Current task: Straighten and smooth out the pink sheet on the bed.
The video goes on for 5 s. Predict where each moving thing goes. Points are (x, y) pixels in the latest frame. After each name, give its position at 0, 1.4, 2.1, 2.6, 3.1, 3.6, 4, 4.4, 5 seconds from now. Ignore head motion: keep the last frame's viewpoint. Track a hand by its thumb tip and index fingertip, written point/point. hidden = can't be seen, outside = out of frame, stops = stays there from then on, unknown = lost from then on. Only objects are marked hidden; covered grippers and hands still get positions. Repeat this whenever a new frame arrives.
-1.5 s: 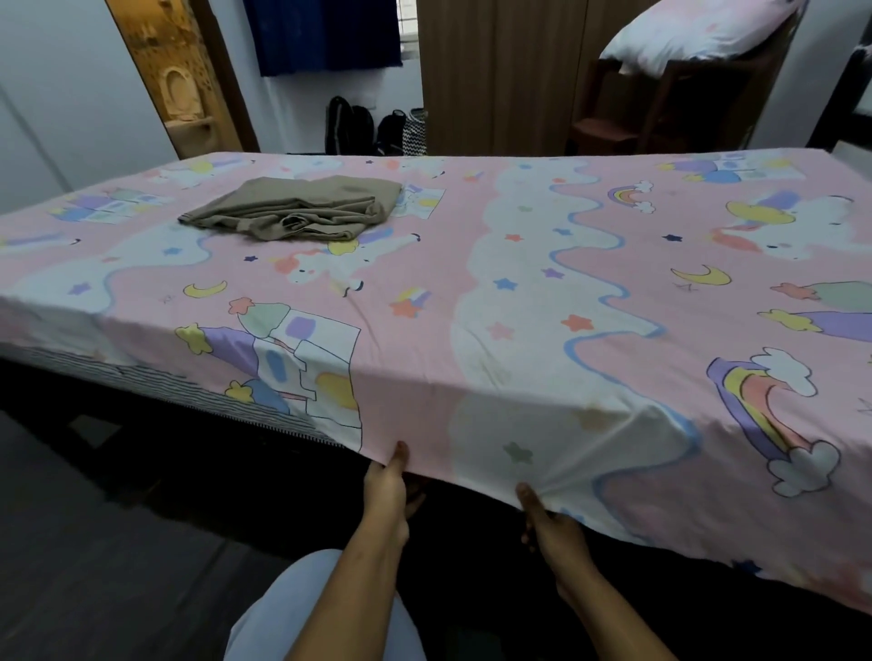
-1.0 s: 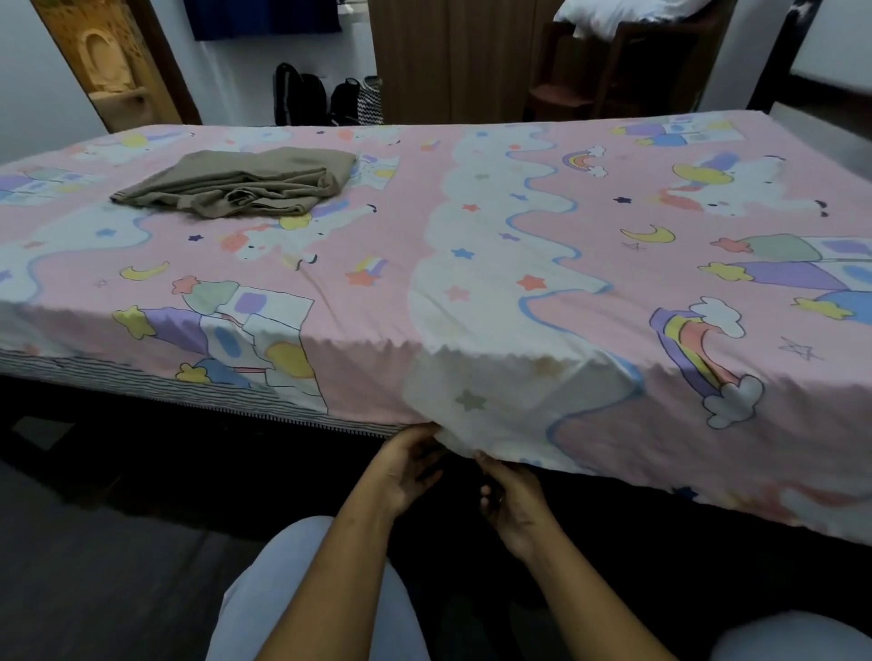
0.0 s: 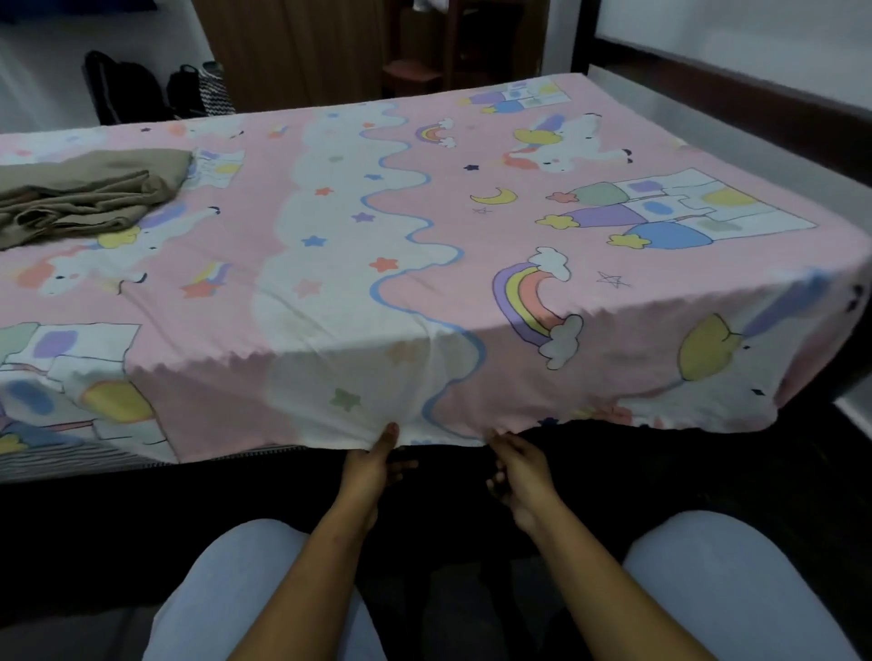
pink unicorn-print bed sheet: (354, 266) (474, 262) (475, 252) (474, 249) (471, 252) (476, 248) (399, 262) (277, 263) (236, 262)
left hand: (397, 425)/(405, 432) (527, 415)/(549, 417) (531, 410)/(545, 405) (532, 412)/(543, 405) (526, 417)/(536, 404) (529, 410)/(524, 399) (431, 439)/(438, 434) (214, 410)/(223, 402) (187, 435)/(178, 433)
right hand: (488, 429)/(486, 441) (716, 405)/(722, 400) (697, 390)/(727, 372) (702, 391)/(708, 387) (698, 381)/(718, 361) (721, 399)/(722, 395) (491, 424)/(488, 417) (354, 469)/(343, 421) (286, 433)/(290, 438)

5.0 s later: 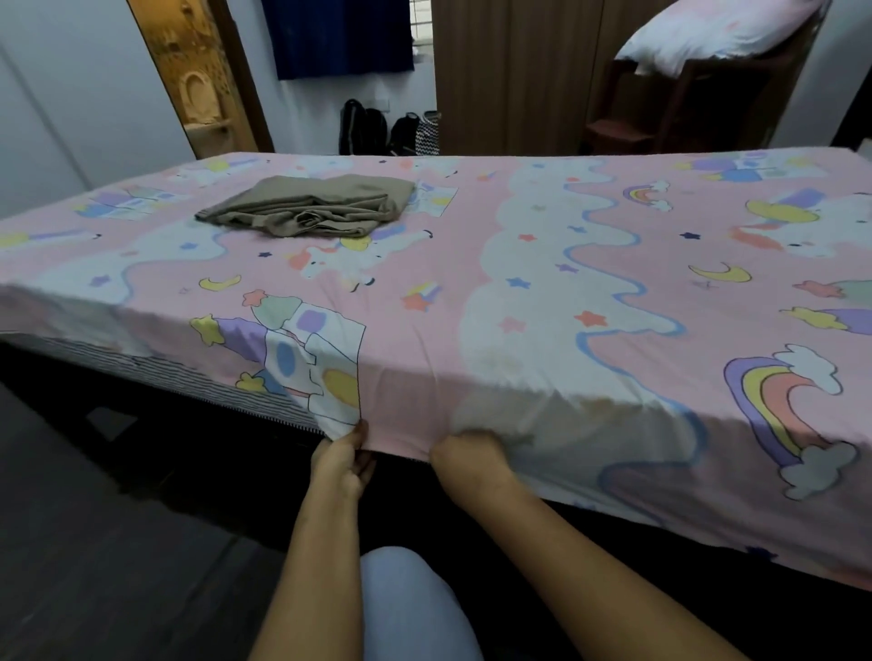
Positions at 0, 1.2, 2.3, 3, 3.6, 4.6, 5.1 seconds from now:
pink unicorn-print bed sheet: (450, 286) (428, 284) (347, 283) (369, 278) (356, 271) (362, 280) (412, 287)
left hand: (369, 422)/(360, 417) (314, 404)/(306, 414) (257, 365)/(274, 371) (269, 396)/(267, 414) (191, 340)/(210, 340) (218, 375)/(235, 391) (235, 365)/(249, 371)
right hand: (450, 452)/(449, 457) (443, 470)/(443, 472) (290, 410)/(295, 422) (298, 438)/(303, 440) (267, 423)/(275, 411) (276, 421)/(290, 419) (305, 434)/(302, 420)

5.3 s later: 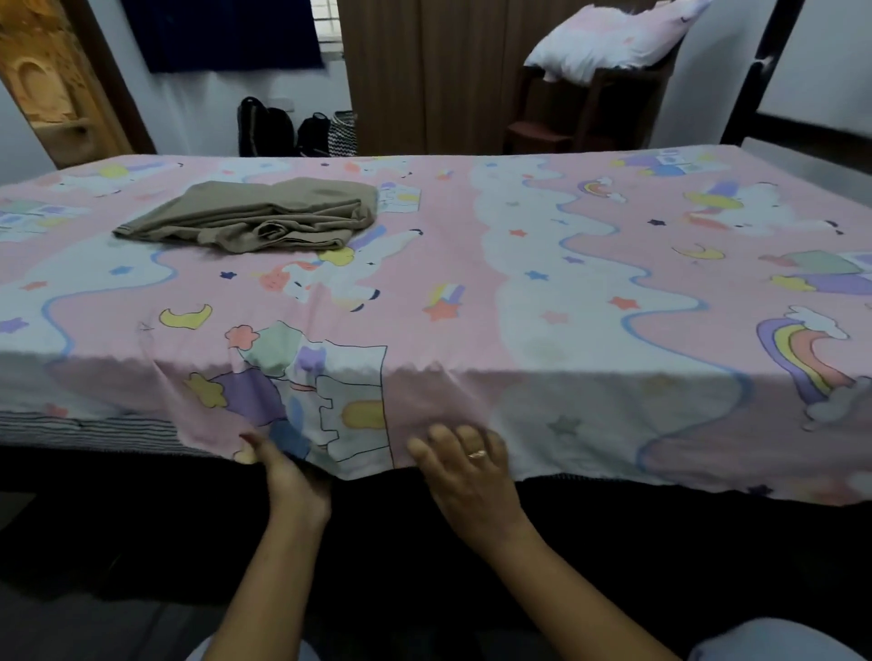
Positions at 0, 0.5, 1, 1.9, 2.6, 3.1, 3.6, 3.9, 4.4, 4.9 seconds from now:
pink unicorn-print bed sheet: (443, 286) (459, 285) (453, 300) (450, 299) (444, 297) (448, 298) (434, 298) (397, 294) (335, 289) (325, 295)
left hand: (252, 423)/(301, 403) (417, 431)/(408, 425) (422, 489)/(408, 469) (426, 461)/(420, 481) (417, 462)/(414, 463) (397, 461)/(392, 463) (311, 476)/(321, 457) (105, 406)/(191, 373) (97, 357)/(171, 359) (102, 383)/(156, 379)
right hand: (423, 469)/(414, 437) (507, 436)/(494, 420) (499, 483)/(493, 488) (497, 517)/(487, 488) (470, 534)/(491, 494) (466, 511)/(485, 455) (443, 490)/(438, 483) (290, 501)/(259, 428) (191, 406)/(208, 417) (191, 402)/(188, 398)

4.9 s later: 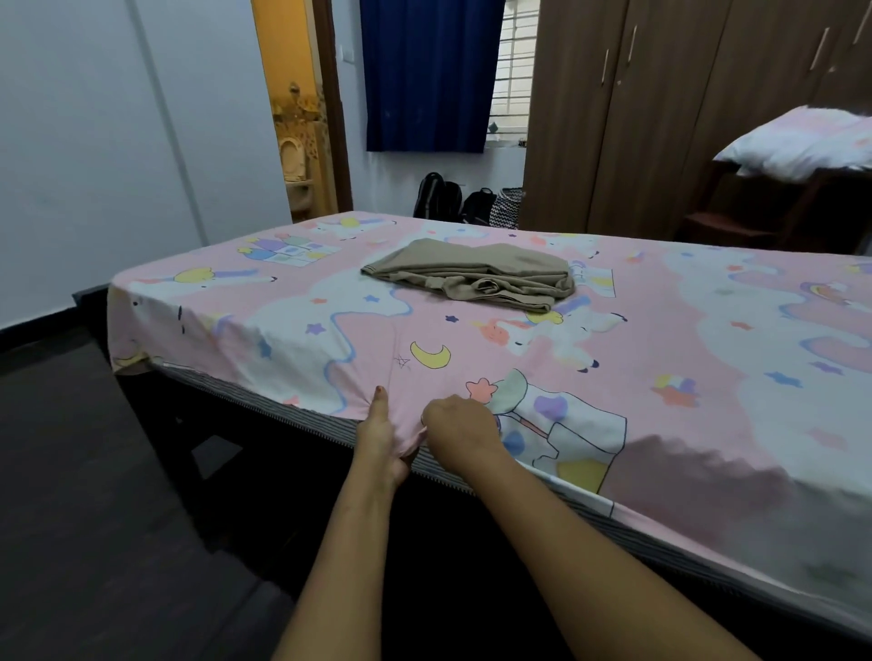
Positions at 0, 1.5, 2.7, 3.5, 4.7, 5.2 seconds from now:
pink unicorn-print bed sheet: (572, 354) (569, 357) (672, 382) (660, 391) (647, 386) (567, 363)
left hand: (384, 387)/(409, 393) (389, 456)/(396, 456) (611, 520)/(599, 509) (612, 606)/(614, 602) (523, 532)/(536, 526) (352, 376)/(365, 386)
right hand: (446, 420)/(438, 415) (436, 494)/(414, 490) (646, 532)/(645, 535) (646, 609)/(629, 611) (666, 588)/(667, 585) (450, 479)/(432, 438)

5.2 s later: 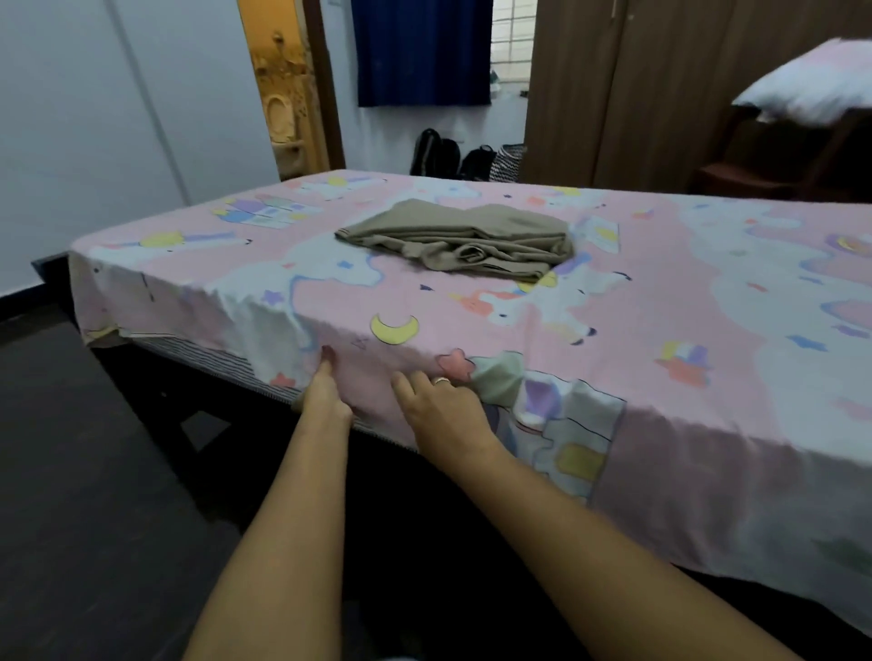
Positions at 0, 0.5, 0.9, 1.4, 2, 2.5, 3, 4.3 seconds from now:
pink unicorn-print bed sheet: (565, 327) (524, 317) (487, 316) (467, 319) (450, 312) (387, 302) (338, 291) (324, 285)
left hand: (329, 345)/(343, 356) (270, 360)/(260, 353) (316, 379)/(314, 379) (325, 388)/(318, 388) (246, 334)/(267, 338) (203, 292)/(231, 317) (181, 333)/(184, 334) (122, 306)/(144, 327)
right hand: (435, 454)/(415, 411) (319, 395)/(323, 395) (346, 411)/(349, 413) (350, 419)/(347, 417) (348, 418)/(347, 417) (251, 380)/(249, 366) (194, 347)/(201, 358) (188, 364)/(194, 365)

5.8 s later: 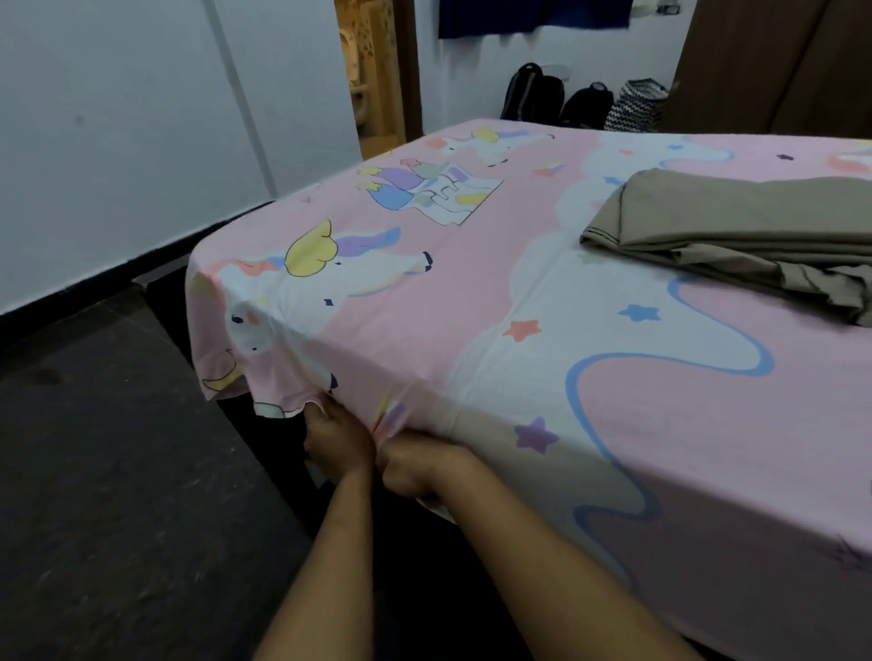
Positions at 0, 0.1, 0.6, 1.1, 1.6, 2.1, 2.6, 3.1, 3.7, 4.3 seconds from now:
pink unicorn-print bed sheet: (586, 334) (588, 332) (715, 365) (755, 380) outside outside outside outside (828, 398) (716, 347)
left hand: (322, 397)/(330, 412) (322, 395)/(327, 409) (273, 404)/(226, 402) (437, 344)/(429, 313) (690, 464)/(650, 395) (653, 641)/(656, 515) (684, 651)/(700, 595) outside/(708, 607) (494, 531)/(501, 524) (220, 451)/(235, 436)
right hand: (393, 470)/(392, 463) (390, 470)/(391, 452) (385, 449)/(359, 435) (460, 450)/(447, 340) (746, 523)/(780, 361) (744, 606)/(684, 526) (802, 657)/(800, 658) (739, 626)/(713, 591) (617, 585)/(601, 556) (428, 411)/(432, 317)

